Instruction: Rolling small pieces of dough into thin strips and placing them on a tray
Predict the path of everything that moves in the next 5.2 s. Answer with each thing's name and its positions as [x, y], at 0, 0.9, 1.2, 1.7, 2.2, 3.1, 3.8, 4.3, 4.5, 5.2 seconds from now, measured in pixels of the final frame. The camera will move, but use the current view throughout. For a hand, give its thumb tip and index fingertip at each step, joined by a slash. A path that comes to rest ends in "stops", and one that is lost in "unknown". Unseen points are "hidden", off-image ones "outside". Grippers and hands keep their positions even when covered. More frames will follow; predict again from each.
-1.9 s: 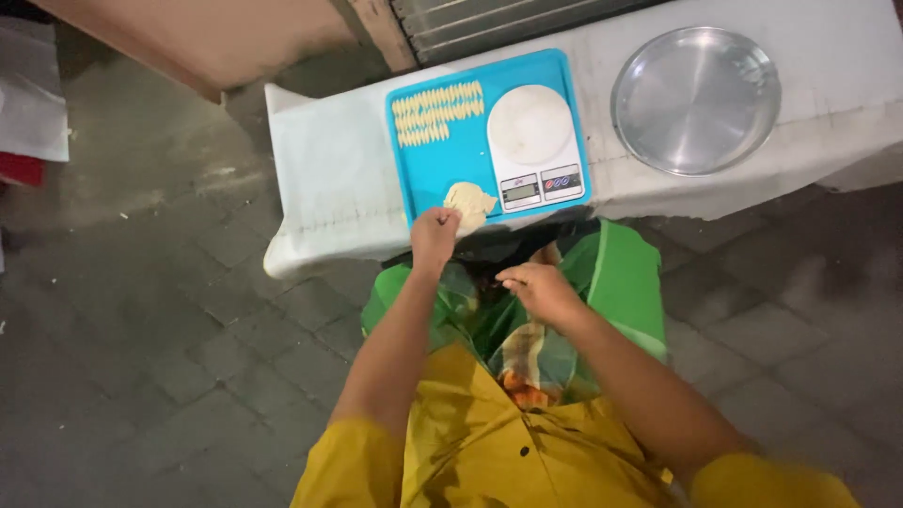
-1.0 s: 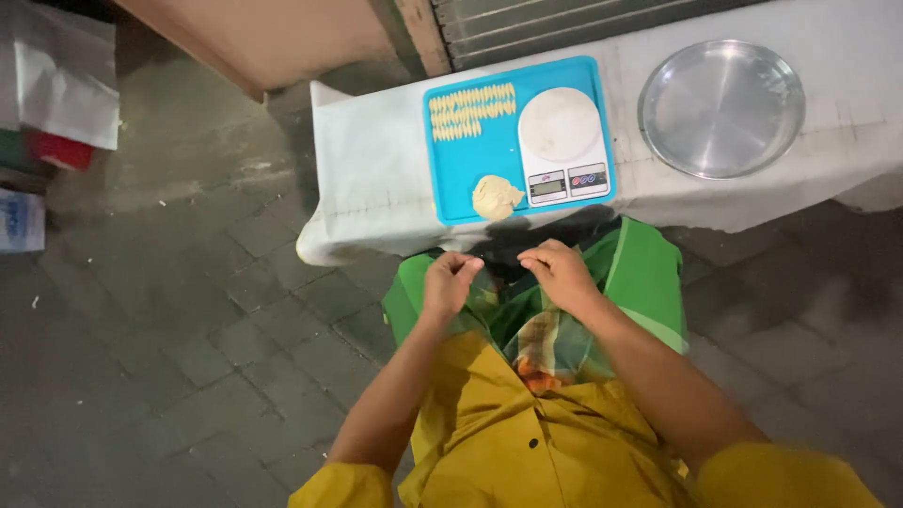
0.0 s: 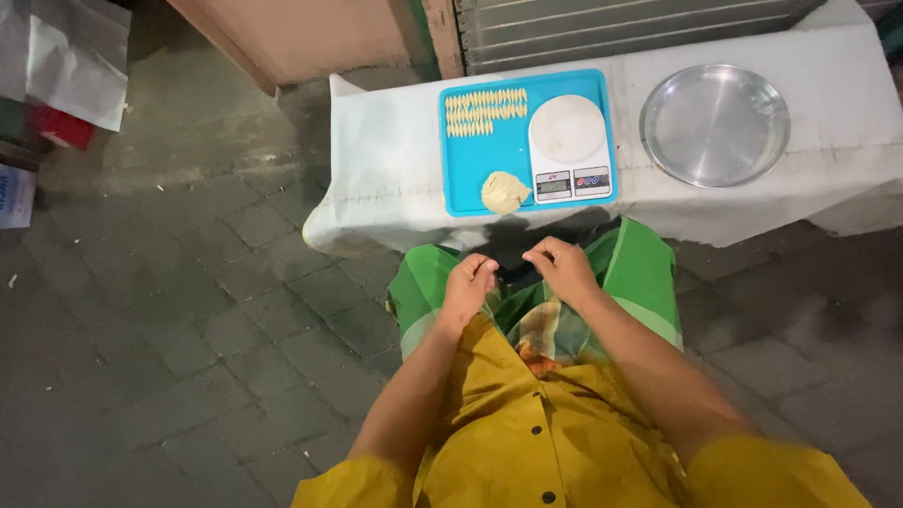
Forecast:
small dough piece: hidden hidden hidden [547, 244] [552, 244] [562, 245] [548, 239] [566, 230] [569, 231] [553, 244]
small dough piece: hidden hidden hidden hidden hidden [481, 266] [477, 265] [462, 258] [463, 261] [489, 254]
left hand: [491, 263]/[496, 267] [496, 268]/[498, 263] [487, 268]/[497, 262] [476, 259]/[479, 253] [468, 261]/[477, 252] [480, 263]/[486, 257] [476, 264]/[483, 249] [461, 258]/[473, 255] [463, 262]/[472, 257] [485, 253]/[500, 252]
right hand: [532, 255]/[534, 258] [525, 264]/[527, 260] [536, 249]/[525, 242] [540, 243]/[547, 240] [556, 235]/[549, 232] [548, 241]/[543, 239] [550, 238]/[538, 231] [570, 235]/[554, 225] [563, 229]/[556, 229] [559, 234]/[549, 235]

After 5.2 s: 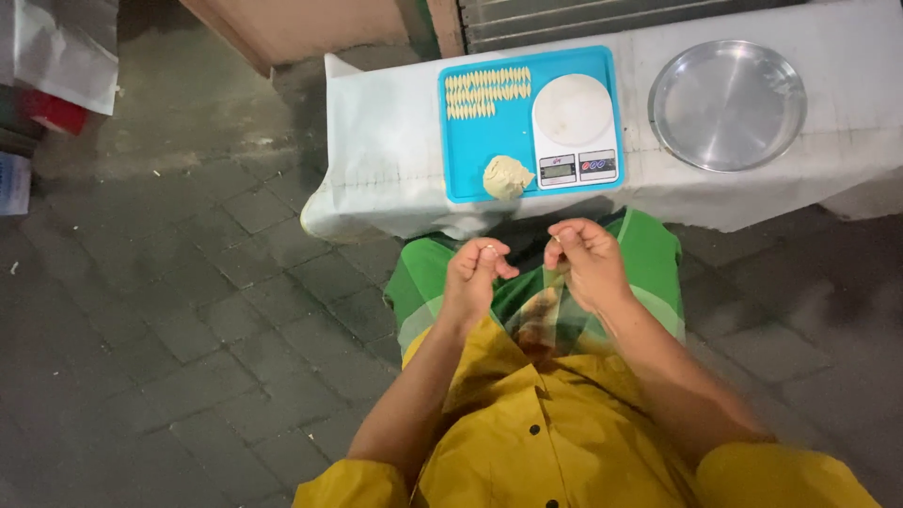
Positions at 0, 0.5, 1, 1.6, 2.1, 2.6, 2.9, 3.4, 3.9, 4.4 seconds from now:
small dough piece: [556, 237] [576, 240] [562, 248] [569, 242] [557, 255] [503, 271] [510, 271] [517, 274] [513, 272] [510, 270]
small dough piece: [490, 247] [504, 247] [507, 252] [507, 250] [510, 243] [497, 227] [508, 226] [514, 234] [518, 239] [508, 233]
left hand: [486, 246]/[501, 245] [502, 250]/[519, 234] [500, 252]/[522, 245] [502, 253]/[518, 232] [504, 243]/[515, 229] [493, 222]/[505, 230] [498, 225]/[507, 215] [453, 227]/[503, 231] [457, 235]/[508, 241] [462, 223]/[502, 228]
right hand: [563, 227]/[552, 228] [573, 243]/[572, 227] [572, 245]/[554, 236] [571, 246]/[560, 226] [559, 257]/[558, 243] [521, 277]/[506, 259] [539, 265]/[526, 249] [539, 262]/[537, 207] [511, 283]/[509, 277] [536, 265]/[542, 230]

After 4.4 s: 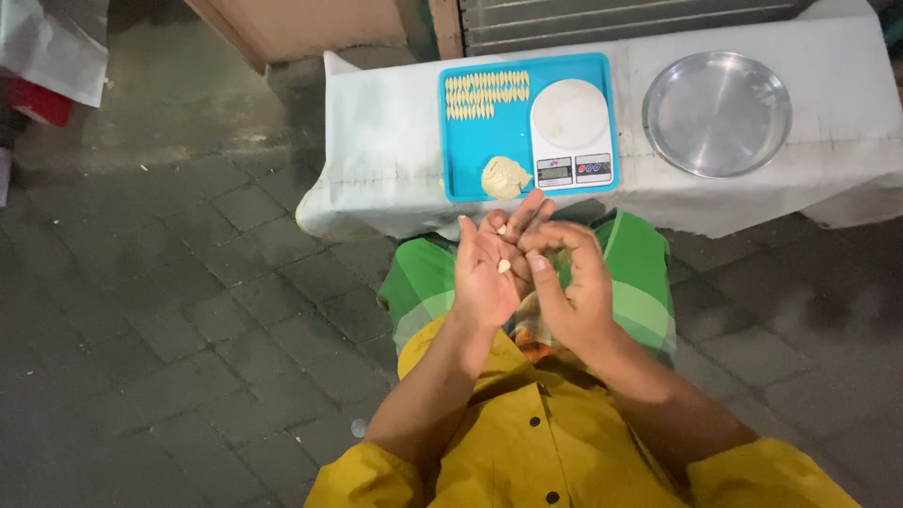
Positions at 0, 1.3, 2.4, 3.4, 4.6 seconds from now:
small dough piece: [502, 229] [481, 233] [498, 236] [489, 227] [467, 195]
left hand: [457, 218]/[496, 224] [414, 278]/[477, 246] [424, 242]/[491, 236] [415, 230]/[479, 219] [424, 201]/[463, 193]
right hand: [530, 260]/[537, 225] [487, 255]/[530, 204] [567, 170]/[546, 142] [586, 157]/[537, 142] [475, 230]/[473, 220]

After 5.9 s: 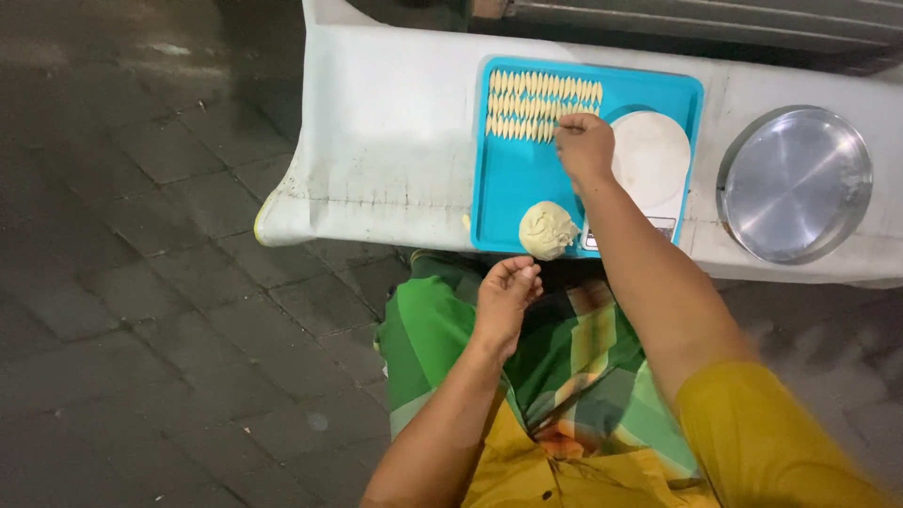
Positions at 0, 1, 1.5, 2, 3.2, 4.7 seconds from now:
small dough piece: hidden hidden hidden [599, 450] [591, 410] [646, 485]
left hand: [528, 268]/[530, 260] outside/[665, 449] outside [508, 418]/[647, 354] [498, 374]/[622, 323] [632, 486]/[638, 479]
right hand: [559, 129]/[561, 124] outside outside/[818, 486] outside/[732, 359] [755, 404]/[687, 345] [650, 492]/[656, 479]

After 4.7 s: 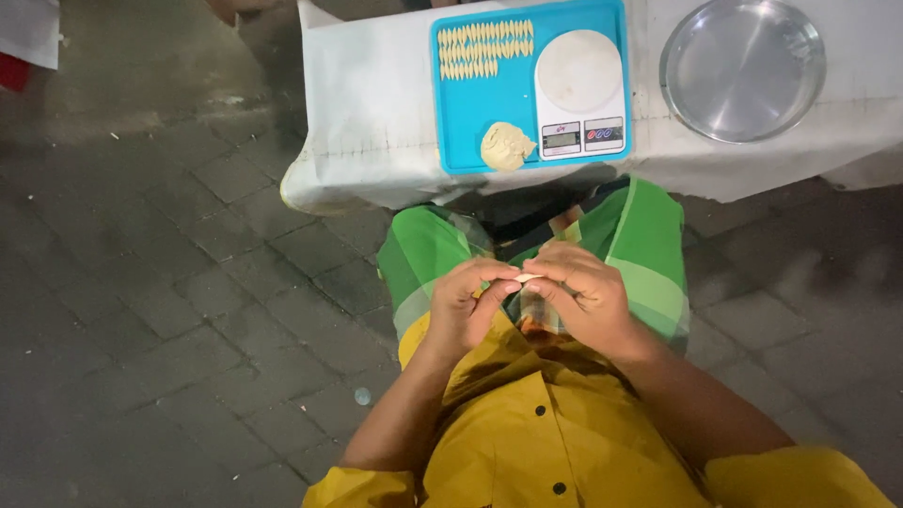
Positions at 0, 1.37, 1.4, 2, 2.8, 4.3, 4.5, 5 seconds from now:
small dough piece: [526, 278] [481, 69] stops
left hand: [516, 282]/[518, 272] [478, 234]/[474, 218] [477, 232]/[474, 217] [469, 227]/[468, 214] [471, 229]/[471, 212] [506, 191]/[506, 156] stops
right hand: [528, 281]/[525, 263] [500, 91]/[505, 86] [501, 92]/[505, 87] [505, 89]/[507, 83] [505, 85]/[506, 77] [507, 187]/[507, 181] [515, 179]/[517, 172] [496, 191]/[497, 168]

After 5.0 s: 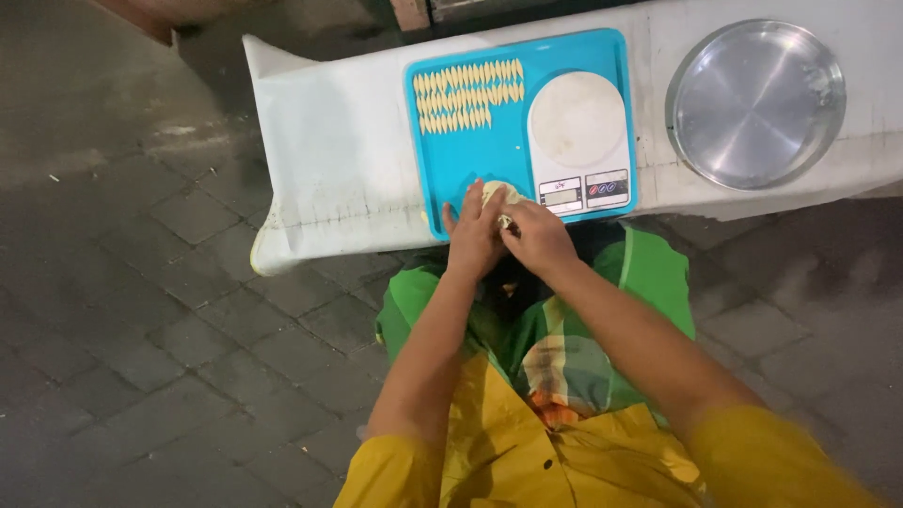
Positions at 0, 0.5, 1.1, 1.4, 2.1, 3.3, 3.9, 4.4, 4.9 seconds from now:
small dough piece: [505, 220] [564, 166] [565, 110] [564, 122] [571, 391] [538, 395] [535, 391] [538, 388] [552, 411]
left hand: [507, 228]/[502, 188] [512, 230]/[504, 187] [508, 312]/[505, 283] [506, 301]/[501, 276] [564, 380]/[560, 361] [534, 400]/[540, 380] [533, 396]/[542, 378] [538, 398]/[541, 372] [546, 397]/[545, 381]
right hand: [501, 231]/[501, 206] [562, 174]/[562, 157] [563, 116]/[566, 101] [561, 137]/[564, 124] [585, 414]/[577, 407] [587, 374]/[568, 363] [591, 379]/[570, 373] [586, 391]/[574, 383] [565, 439]/[558, 428]

